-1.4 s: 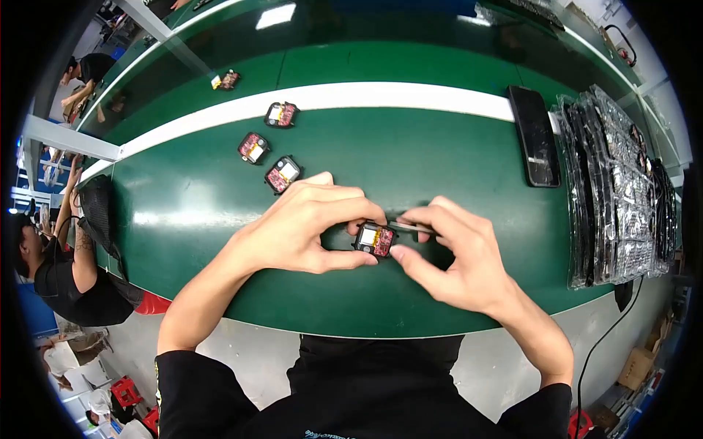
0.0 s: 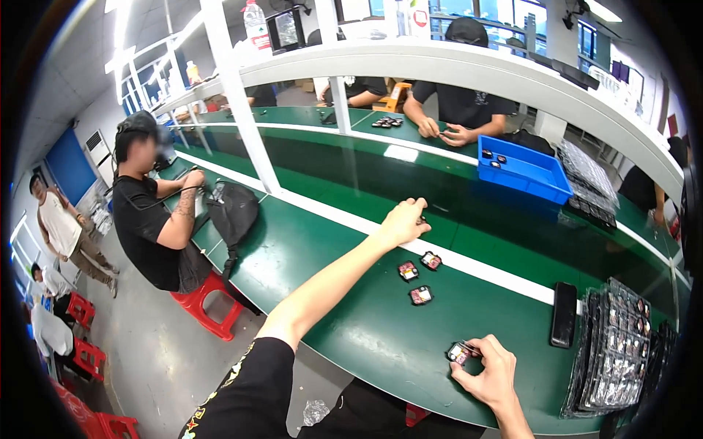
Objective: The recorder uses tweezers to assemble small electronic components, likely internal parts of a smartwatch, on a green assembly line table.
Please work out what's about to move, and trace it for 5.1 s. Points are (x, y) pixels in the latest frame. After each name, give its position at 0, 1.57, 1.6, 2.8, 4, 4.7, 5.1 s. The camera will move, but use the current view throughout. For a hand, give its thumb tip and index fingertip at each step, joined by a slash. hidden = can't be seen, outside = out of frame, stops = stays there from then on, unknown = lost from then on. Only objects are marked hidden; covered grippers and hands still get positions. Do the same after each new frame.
metal tweezers: (472, 349) (482, 340) (486, 340) (490, 343) (489, 344) (510, 327) (496, 331)
black smartwatch case with red circuit board: (460, 353) (444, 351) (445, 351) (475, 278) hidden hidden hidden
black smartwatch case with attached part: (421, 221) (269, 202) stops
black smartwatch case with red circuit board: (431, 261) (431, 261) (431, 261) hidden (427, 258) (476, 329) (469, 349)
left hand: (428, 229)/(423, 207) (437, 373)/(448, 339) (441, 372)/(451, 336) (467, 304)/(486, 263) (433, 274)/(428, 246) (473, 348)/(475, 325) (461, 363)/(473, 340)
right hand: (455, 366)/(469, 348) (462, 354)/(476, 327) (468, 349)/(480, 325) (474, 347)/(483, 335) (479, 345)/(484, 337) (508, 335)/(504, 326) (494, 336)/(493, 328)

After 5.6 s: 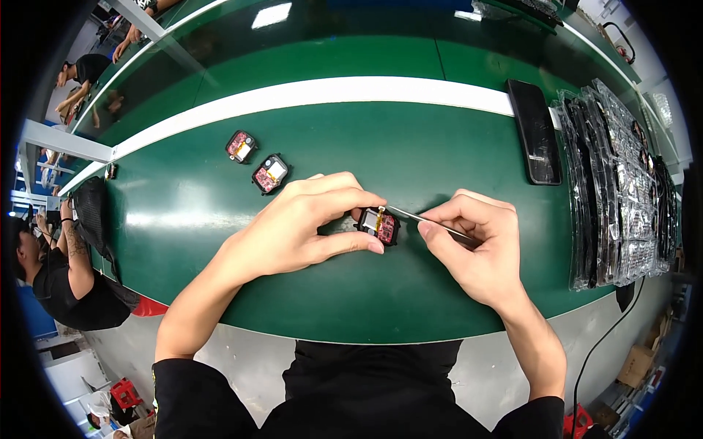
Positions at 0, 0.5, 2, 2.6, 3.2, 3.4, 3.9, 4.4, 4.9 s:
metal tweezers: (431, 224) (423, 232) (423, 238) (422, 241) (424, 241) (430, 218) (404, 228) (489, 247) (659, 198)
black smartwatch case with red circuit board: (378, 225) (375, 225) (368, 230) (369, 234) (368, 232) (370, 231) (370, 242) (495, 264) (657, 191)
black smartwatch case with red circuit board: (270, 173) (270, 173) (270, 173) (270, 173) (270, 173) (270, 173) (270, 173) (270, 173) (291, 174)
left hand: (371, 253)/(385, 204) (368, 252)/(383, 204) (356, 259)/(368, 211) (362, 263)/(371, 220) (363, 264)/(372, 218) (367, 259)/(378, 213) (363, 260)/(387, 204) (254, 215)/(284, 158) (296, 199)/(304, 157)
right hand: (425, 226)/(422, 217) (419, 235)/(414, 228) (416, 239)/(409, 225) (412, 241)/(404, 228) (417, 242)/(415, 228) (421, 225)/(420, 211) (389, 255)/(391, 216) (460, 268)/(485, 226) (649, 193)/(653, 198)

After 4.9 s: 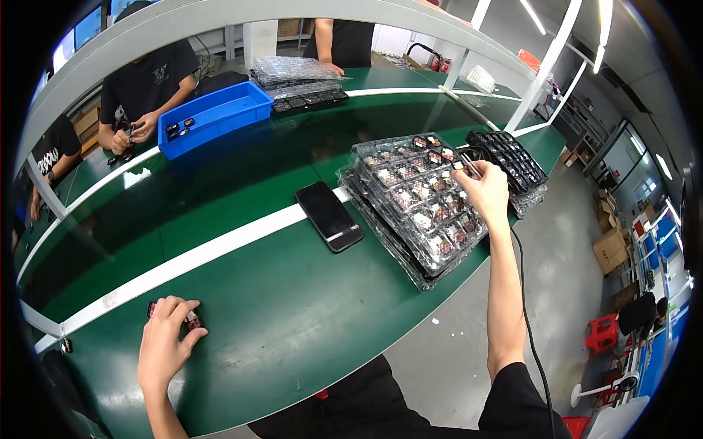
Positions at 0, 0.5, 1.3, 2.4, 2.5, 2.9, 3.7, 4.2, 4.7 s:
metal tweezers: (471, 167) (399, 204) (266, 312) (263, 316) stops
black smartwatch case with red circuit board: (191, 320) (221, 325) (236, 321) stops
left hand: (201, 335)/(193, 307) (225, 341)/(218, 312) (239, 341)/(228, 311) stops
right hand: (457, 174)/(469, 171) (399, 212)/(386, 205) (260, 316)/(252, 310) stops

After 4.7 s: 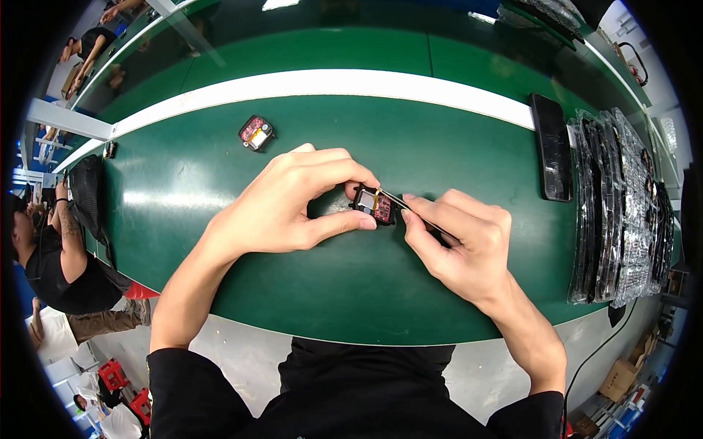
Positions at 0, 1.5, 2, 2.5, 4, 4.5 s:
metal tweezers: (420, 216) (417, 225) (433, 205) (402, 210) (649, 253) (548, 182)
black smartwatch case with red circuit board: (375, 205) (366, 214) (370, 212) (375, 212) (647, 248) hidden
black smartwatch case with red circuit board: (256, 133) (256, 133) (256, 133) (256, 133) (303, 144) (337, 154)
left hand: (365, 231)/(374, 187) (353, 237)/(366, 202) (357, 238)/(376, 196) (350, 233)/(379, 181) (307, 158)/(313, 130) (330, 183)/(332, 132)
right hand: (412, 216)/(410, 201) (411, 228)/(406, 216) (423, 209)/(422, 197) (382, 240)/(387, 193) (642, 243)/(646, 250) (555, 200)/(543, 178)

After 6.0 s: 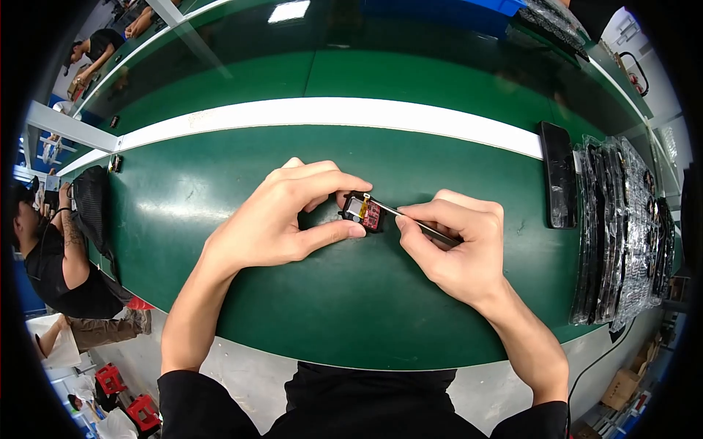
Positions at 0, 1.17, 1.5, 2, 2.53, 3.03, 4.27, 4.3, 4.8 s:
metal tweezers: (415, 223) (410, 223) (409, 226) (408, 227) (409, 228) (406, 228) (392, 216) (391, 216) (401, 210)
black smartwatch case with red circuit board: (362, 212) (359, 217) (358, 219) (357, 221) (356, 221) (355, 221) (365, 226) (366, 225) (377, 229)
left hand: (353, 240)/(370, 193) (341, 242)/(362, 200) (346, 243)/(362, 204) (344, 242)/(359, 210) (343, 243)/(358, 210) (341, 241)/(357, 210) (355, 244)/(376, 189) (352, 244)/(376, 186) (349, 237)/(378, 199)
right hand: (405, 221)/(405, 214) (405, 225)/(400, 213) (402, 228)/(399, 218) (401, 228)/(396, 218) (401, 229)/(395, 218) (400, 229)/(394, 220) (385, 244)/(389, 203) (381, 249)/(385, 204) (385, 244)/(403, 212)

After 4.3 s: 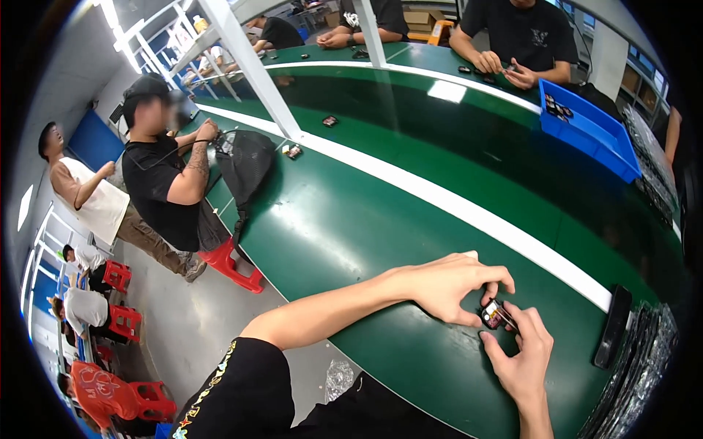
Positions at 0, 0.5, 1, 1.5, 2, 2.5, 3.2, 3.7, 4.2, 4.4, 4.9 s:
metal tweezers: (506, 316) (513, 315) (506, 313) (488, 308) (608, 411) hidden (552, 346) (523, 327) (513, 330) (513, 328) (508, 321)
black smartwatch case with red circuit board: (493, 315) (497, 318) (493, 322) (480, 316) (607, 396) hidden hidden hidden hidden hidden hidden
black smartwatch case with red circuit board: (330, 121) (330, 121) (330, 121) (332, 127) (429, 200) (484, 282) (514, 318) (505, 309) stops
left hand: (473, 324)/(508, 292) (473, 318)/(503, 302) (428, 167)/(428, 151) (336, 127)/(332, 115) (405, 204)/(419, 185) (448, 279)/(463, 271) (479, 312)/(508, 286) (477, 321)/(498, 295) (472, 327)/(497, 302) (472, 325)/(498, 300) (475, 323)/(493, 298)
right hand: (488, 336)/(507, 307) (491, 334)/(513, 317) (486, 332)/(509, 313) (473, 329)/(491, 308) (590, 403)/(623, 392) unknown

